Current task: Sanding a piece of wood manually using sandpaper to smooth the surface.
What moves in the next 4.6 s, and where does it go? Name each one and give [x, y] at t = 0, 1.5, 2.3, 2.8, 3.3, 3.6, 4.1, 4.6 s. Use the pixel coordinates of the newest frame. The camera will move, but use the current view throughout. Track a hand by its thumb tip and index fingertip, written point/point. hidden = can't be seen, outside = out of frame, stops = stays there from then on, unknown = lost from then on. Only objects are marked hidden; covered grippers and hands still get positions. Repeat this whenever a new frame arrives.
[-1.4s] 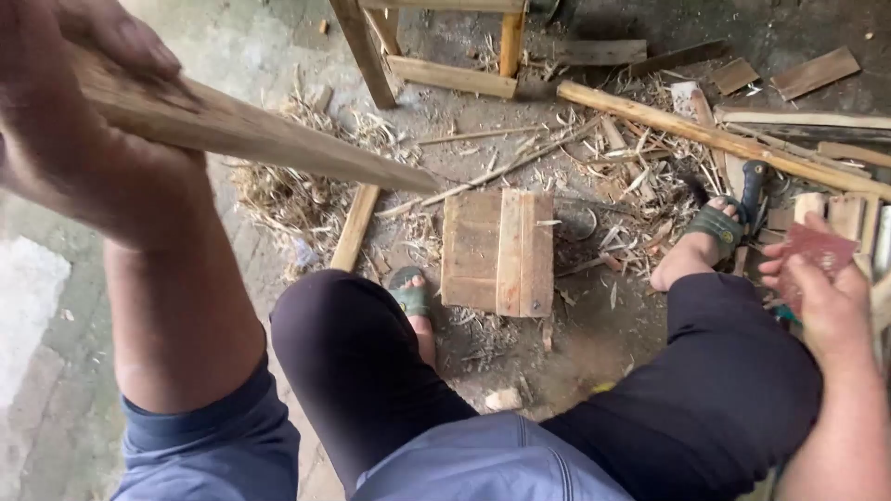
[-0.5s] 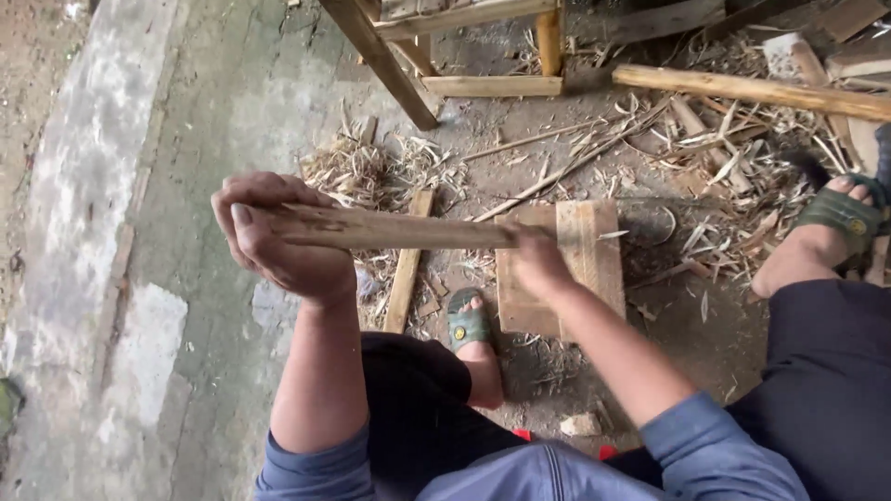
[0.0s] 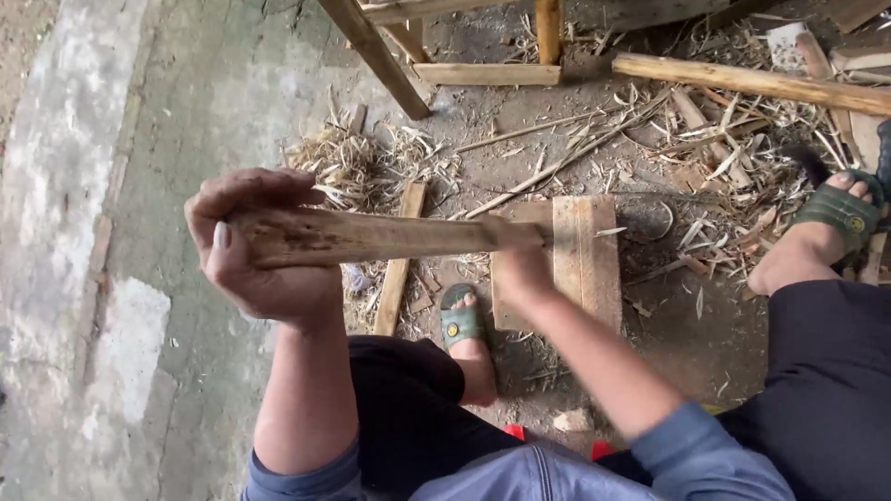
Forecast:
long wooden slat with dark marks: [397, 237] [381, 242] [421, 239] [399, 233] [416, 230] [423, 235] stops
reddish-brown sandpaper piece: [498, 231] [532, 223] [391, 256] [550, 212] [538, 222] [534, 205] [535, 222] [573, 214]
left hand: [219, 230]/[240, 192] [234, 229]/[211, 136] [238, 223]/[225, 122] [235, 195]/[219, 131] [285, 192]/[287, 199] [241, 211]/[274, 220] [252, 222]/[277, 238] [255, 233]/[262, 233]
right hand: [484, 217]/[467, 239] [534, 233]/[519, 222] [420, 279]/[397, 256] [563, 222]/[557, 213] [526, 239]/[530, 205] [537, 213]/[521, 185] [545, 248]/[525, 225] [582, 235]/[567, 208]

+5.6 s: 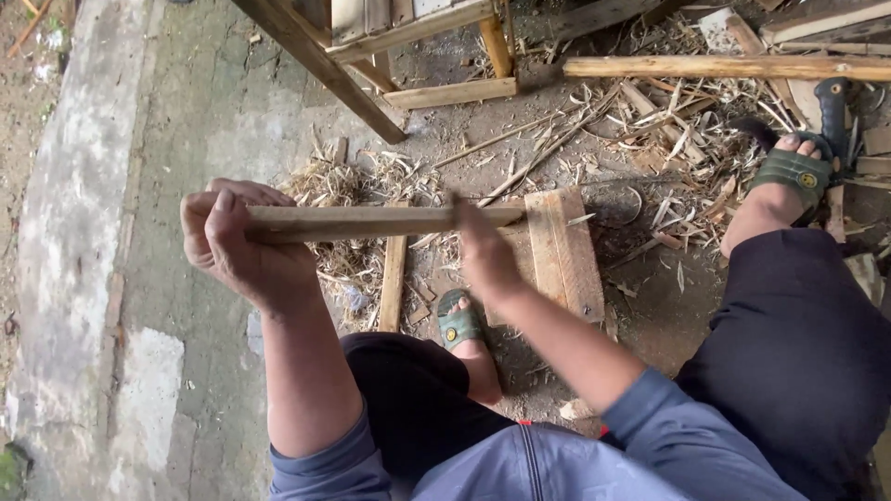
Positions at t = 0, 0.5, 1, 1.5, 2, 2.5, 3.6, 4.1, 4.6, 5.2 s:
long wooden slat with dark marks: [383, 221] [382, 229] [347, 245] [354, 252] [380, 254] [365, 250] [374, 257] [332, 263] [344, 248] [332, 248]
reddish-brown sandpaper piece: [459, 210] [448, 218] [465, 214] [465, 209] [587, 171] [436, 210] [500, 211] [426, 231] [500, 211] [288, 270]
left hand: [221, 200]/[231, 219] [224, 206]/[234, 227] [249, 233]/[249, 238] [261, 242]/[256, 245] [269, 261]/[272, 255] [256, 228]/[282, 245] [270, 249]/[287, 262] [281, 240]/[294, 258] [225, 210]/[282, 206] [219, 261]/[207, 187]
right hand: [466, 225]/[449, 187] [449, 209]/[429, 197] [477, 244]/[455, 231] [460, 233]/[460, 233] [584, 166]/[592, 192] [453, 240]/[429, 218] [499, 213]/[500, 195] [425, 258]/[410, 248] [511, 195]/[510, 186] [319, 299]/[296, 270]

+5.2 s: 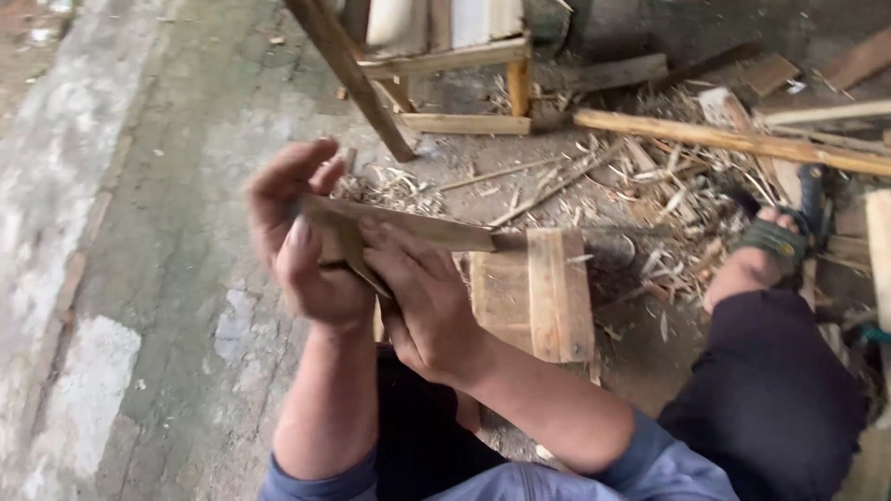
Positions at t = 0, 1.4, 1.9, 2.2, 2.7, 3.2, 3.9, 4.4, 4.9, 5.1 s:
long wooden slat with dark marks: [418, 231] [458, 237] [462, 243] [467, 239] [474, 240] [480, 246] [460, 254] [463, 255] [469, 254] [483, 252]
reddish-brown sandpaper piece: [351, 248] [575, 278] [532, 269] [606, 268] [510, 258] [455, 256] [482, 258] [583, 279] [579, 276] [495, 270]
left hand: [313, 224]/[308, 150] [328, 184]/[337, 166] [315, 188]/[340, 174] [325, 179]/[337, 161] [352, 196]/[360, 160] [368, 216]/[366, 129] [353, 234]/[349, 135] [343, 232]/[343, 141] [349, 210]/[361, 153] [363, 199]/[374, 158]
right hand: [373, 282]/[361, 249] [576, 298]/[580, 301] [532, 303]/[532, 315] [611, 261]/[600, 268] [510, 278]/[506, 284] [465, 281]/[457, 271] [473, 261]/[470, 246] [587, 284]/[581, 263] [583, 293]/[579, 265] [489, 290]/[476, 273]

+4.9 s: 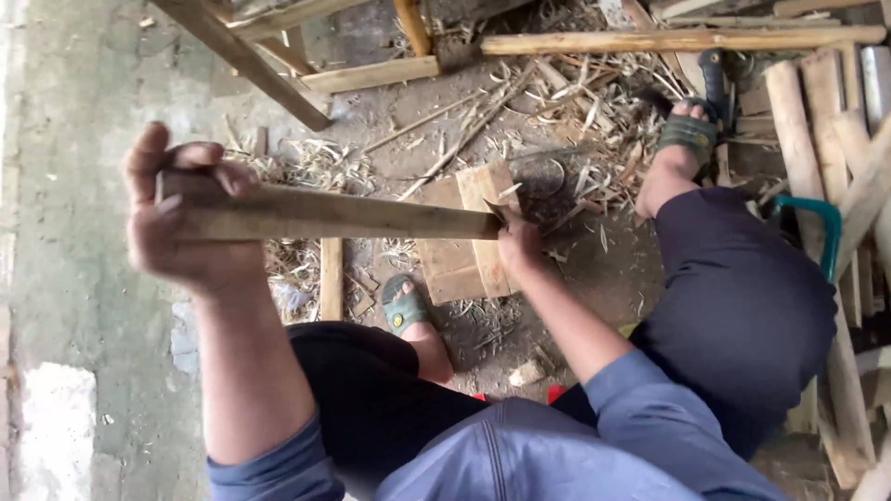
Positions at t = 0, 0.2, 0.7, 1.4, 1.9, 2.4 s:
long wooden slat with dark marks: [341, 216] [356, 210] [354, 206] [334, 200] [327, 198] [348, 212]
reddish-brown sandpaper piece: [497, 214] [391, 227] [401, 234] [501, 206] [521, 222] [320, 220]
left hand: [179, 197]/[159, 125] [190, 179]/[180, 127] [178, 168]/[167, 124] [147, 157]/[148, 143] [132, 148]/[131, 148] [188, 168]/[204, 148]
right hand: [505, 231]/[495, 204] [390, 249]/[371, 234] [407, 246]/[404, 222] [501, 230]/[493, 203] [529, 237]/[524, 236] [330, 242]/[308, 205]

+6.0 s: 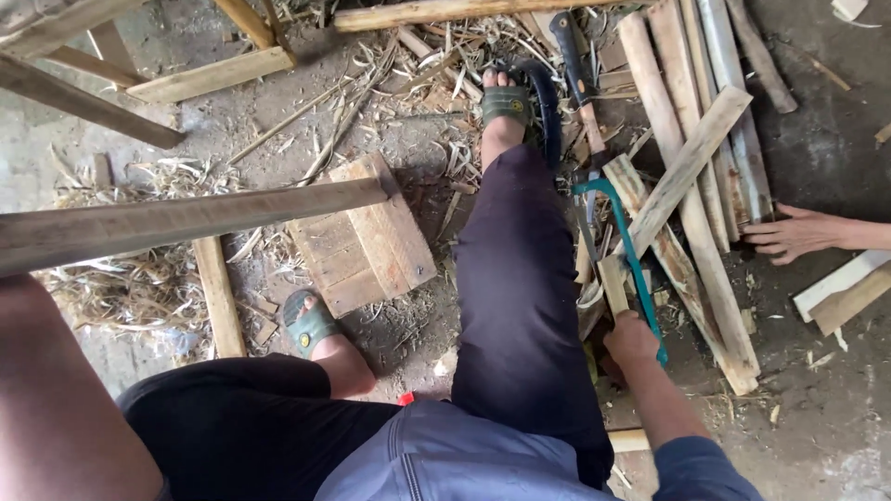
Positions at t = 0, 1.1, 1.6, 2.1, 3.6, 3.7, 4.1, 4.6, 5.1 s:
long wooden slat with dark marks: hidden hidden [183, 251] [63, 272] [166, 296] [93, 333] [71, 382] [121, 358] [115, 395]
reddish-brown sandpaper piece: hidden [619, 277] [632, 299] [647, 299] hidden hidden [486, 395] [450, 380] [189, 313]
pale flat wooden plank: [686, 171] [656, 148] [597, 182] stops
right hand: [616, 330]/[629, 331] [614, 229]/[618, 209] [659, 265]/[641, 270] [633, 262]/[623, 267] unknown

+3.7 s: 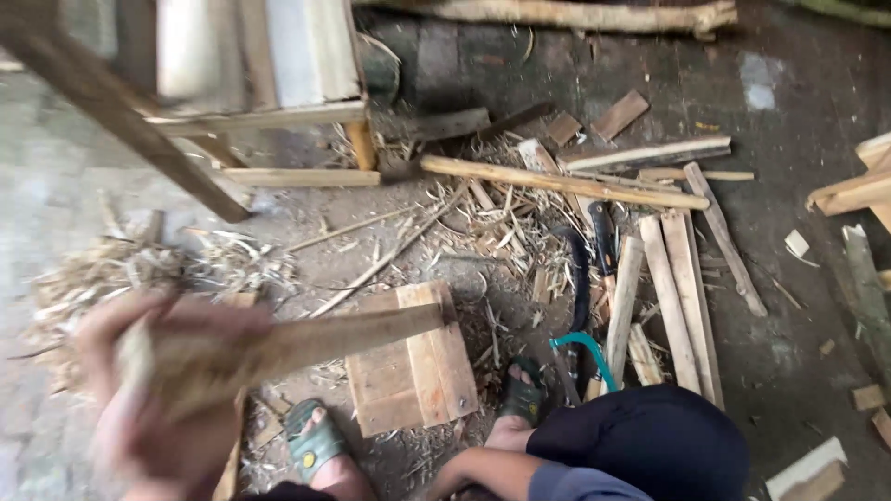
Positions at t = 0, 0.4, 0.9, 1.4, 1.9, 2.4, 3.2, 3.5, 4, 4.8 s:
long wooden slat with dark marks: [306, 342] [364, 380] [387, 368] [434, 396] [393, 408] [466, 374] [472, 369] [413, 343] [419, 355] [399, 357]
reddish-brown sandpaper piece: hidden [514, 488] [501, 463] [474, 342] [469, 328] [303, 350] [301, 341] [475, 300] [427, 312] [433, 311]
left hand: [225, 335]/[189, 307] [202, 337]/[212, 251] [245, 320]/[262, 216] [316, 364]/[332, 268] [251, 372]/[265, 276] [302, 373]/[306, 274] [328, 358]/[349, 263] [226, 351]/[262, 278] [259, 335]/[303, 316] [279, 335]/[295, 338]
right hand: [431, 496]/outside outside [481, 451]/[457, 424] [457, 346]/[453, 315] [461, 332]/[455, 324] [345, 358]/[339, 307] [415, 316]/[389, 293] [475, 312]/[468, 311] [423, 317]/[408, 285] [441, 321]/[418, 298]

